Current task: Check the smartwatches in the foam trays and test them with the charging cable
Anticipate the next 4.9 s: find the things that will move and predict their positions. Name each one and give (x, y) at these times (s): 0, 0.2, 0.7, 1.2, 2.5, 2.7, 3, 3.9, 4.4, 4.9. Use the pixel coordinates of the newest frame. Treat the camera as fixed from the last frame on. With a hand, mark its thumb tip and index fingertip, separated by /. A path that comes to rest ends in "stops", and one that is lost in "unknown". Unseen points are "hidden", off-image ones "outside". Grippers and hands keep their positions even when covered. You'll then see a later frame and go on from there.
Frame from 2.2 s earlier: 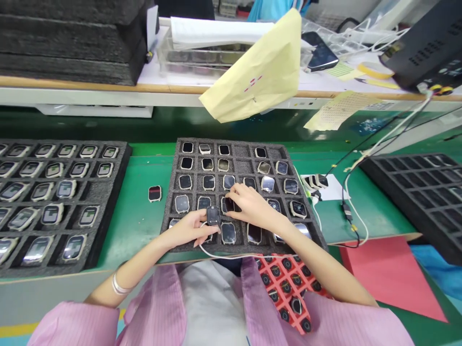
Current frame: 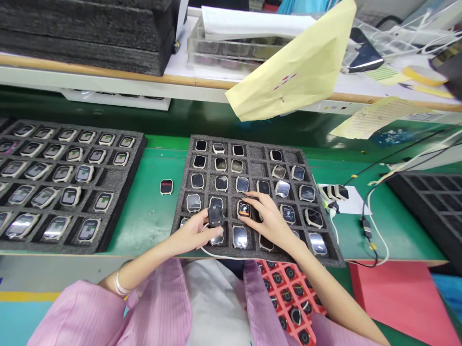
black charging dock with white cable: (215, 217) (207, 220) (208, 220) (203, 217) (198, 218) (196, 219) (197, 225) (202, 239) (209, 240) (215, 229)
silver square smartwatch: (216, 204) (216, 204) (219, 202) (213, 222) (222, 224) (220, 226) (224, 237) (225, 258) (230, 264) (239, 224)
left hand: (225, 227)/(223, 219) (216, 229)/(214, 224) (215, 233)/(214, 223) (214, 238)/(212, 225) (215, 225)/(208, 219) (215, 227)/(208, 222) (220, 237)/(209, 228) (224, 262)/(213, 238) (231, 263)/(216, 237) (227, 242)/(227, 231)
right hand: (243, 214)/(244, 198) (234, 211)/(233, 198) (217, 212)/(219, 200) (214, 228)/(212, 210) (227, 227)/(217, 222) (223, 233)/(218, 218) (228, 242)/(217, 231) (234, 275)/(217, 243) (236, 282)/(219, 249) (249, 224)/(235, 217)

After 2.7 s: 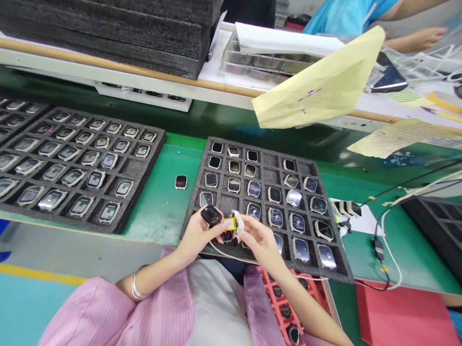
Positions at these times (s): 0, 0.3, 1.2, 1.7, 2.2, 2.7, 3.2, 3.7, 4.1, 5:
black charging dock with white cable: (211, 215) (213, 220) (216, 234) (222, 237) (229, 226) (221, 229) (217, 231) (215, 232) (216, 236) (213, 241)
silver square smartwatch: (235, 224) (238, 235) (238, 254) (244, 260) (254, 224) (245, 228) (245, 243) (240, 240) (239, 241) (236, 244)
left hand: (230, 224)/(222, 219) (235, 233)/(224, 225) (237, 258)/(225, 235) (243, 260)/(228, 235) (241, 240)/(240, 231) (237, 228)/(236, 224) (242, 240)/(233, 230) (241, 241)/(240, 232) (239, 245)/(241, 231) (234, 243)/(228, 245)
right hand: (237, 231)/(232, 217) (244, 239)/(231, 229) (248, 270)/(231, 239) (250, 276)/(233, 244) (264, 225)/(250, 218) (248, 233)/(241, 219) (253, 252)/(235, 236) (242, 251)/(232, 237) (240, 246)/(232, 230) (237, 248)/(233, 227)

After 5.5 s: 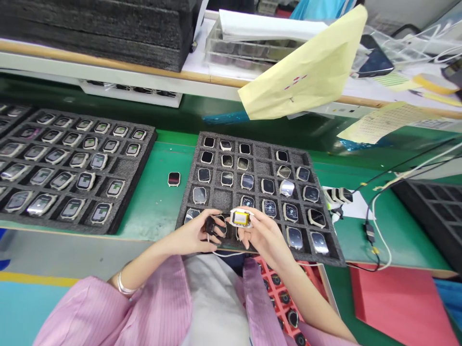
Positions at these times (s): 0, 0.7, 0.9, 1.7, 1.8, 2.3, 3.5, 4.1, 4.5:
black charging dock with white cable: (212, 225) (228, 221) hidden hidden hidden hidden hidden (215, 211) (199, 218)
silver square smartwatch: (241, 218) (249, 223) (234, 230) (231, 229) (228, 228) (222, 227) (212, 212) (227, 196) (225, 196)
left hand: (222, 249)/(225, 214) (230, 227)/(229, 242) (233, 252)/(234, 243) (238, 236)/(235, 239) (236, 232)/(234, 235) (229, 232)/(222, 237) (221, 217)/(217, 213) (222, 221)/(222, 215) (202, 225)/(204, 227)
right hand: (249, 215)/(239, 207) (248, 232)/(246, 210) (234, 239)/(229, 216) (226, 238)/(226, 218) (227, 243)/(235, 211) (287, 293)/(287, 290) (213, 222)/(208, 204) (225, 204)/(225, 192) (208, 204)/(205, 192)

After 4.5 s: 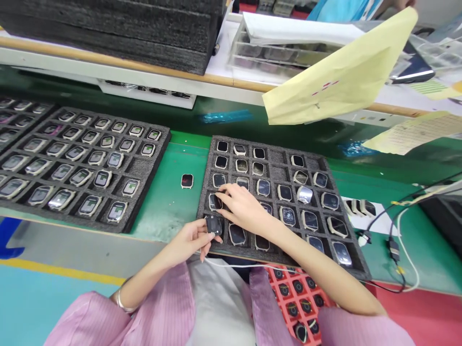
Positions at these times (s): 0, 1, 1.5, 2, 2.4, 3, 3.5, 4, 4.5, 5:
black charging dock with white cable: (214, 225) hidden hidden hidden hidden (212, 239) (198, 234) hidden hidden hidden
silver square smartwatch: (215, 202) (212, 229) (211, 228) (213, 227) (212, 229) (218, 199) stops
left hand: (218, 233)/(218, 234) (219, 233)/(216, 234) (218, 231)/(216, 232) (220, 228)/(217, 229) (220, 232)/(217, 232) (219, 254)/(220, 245) (205, 252)/(208, 238) (217, 236)/(216, 230) stops
right hand: (222, 210)/(219, 197) (212, 238)/(208, 223) (212, 239)/(207, 223) (213, 237)/(207, 219) (212, 238)/(207, 220) (218, 209)/(216, 194) (216, 230)/(214, 216) (214, 237)/(206, 221) (212, 240)/(205, 222) (212, 241)/(206, 221)

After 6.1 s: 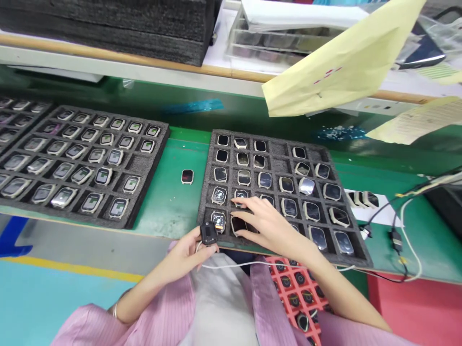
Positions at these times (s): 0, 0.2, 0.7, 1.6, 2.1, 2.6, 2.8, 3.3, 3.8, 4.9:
black charging dock with white cable: (209, 234) (221, 223) hidden hidden hidden hidden hidden hidden hidden hidden
silver square smartwatch: (239, 225) (238, 225) (234, 229) (231, 236) (236, 243) (238, 242) (238, 243) (237, 249) (235, 248) (229, 237)
left hand: (218, 246)/(219, 234) (232, 239)/(230, 228) (243, 237)/(240, 230) (241, 240)/(239, 235) unknown
right hand: (236, 231)/(228, 216) (245, 231)/(239, 219) (234, 238)/(228, 221) (232, 244)/(228, 225) (243, 239)/(236, 229) (248, 251)/(237, 231) (243, 260)/(235, 230) (249, 256)/(237, 237) (252, 259)/(240, 237) (237, 245)/(228, 224)

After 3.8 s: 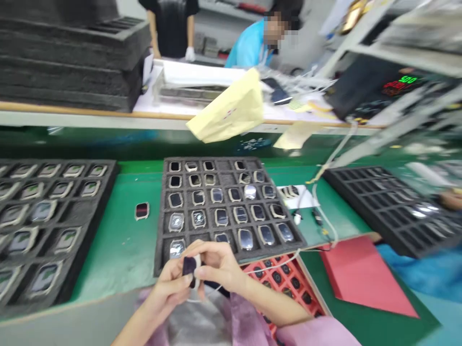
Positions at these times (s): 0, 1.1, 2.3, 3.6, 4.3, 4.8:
silver square smartwatch: (191, 268) (186, 259) (127, 246) stops
silver square smartwatch: (222, 239) (222, 239) (222, 239) (208, 244) (208, 251) (207, 256)
left hand: (192, 275)/(195, 278) (185, 265)/(188, 272) (188, 280)/(191, 268) (217, 246)/(214, 244) (214, 250)/(213, 248) (215, 257)/(214, 255)
right hand: (198, 274)/(188, 256) (188, 265)/(178, 246) (176, 238)/(175, 231) (212, 252)/(201, 237) (210, 258)/(199, 242) (210, 265)/(201, 244)

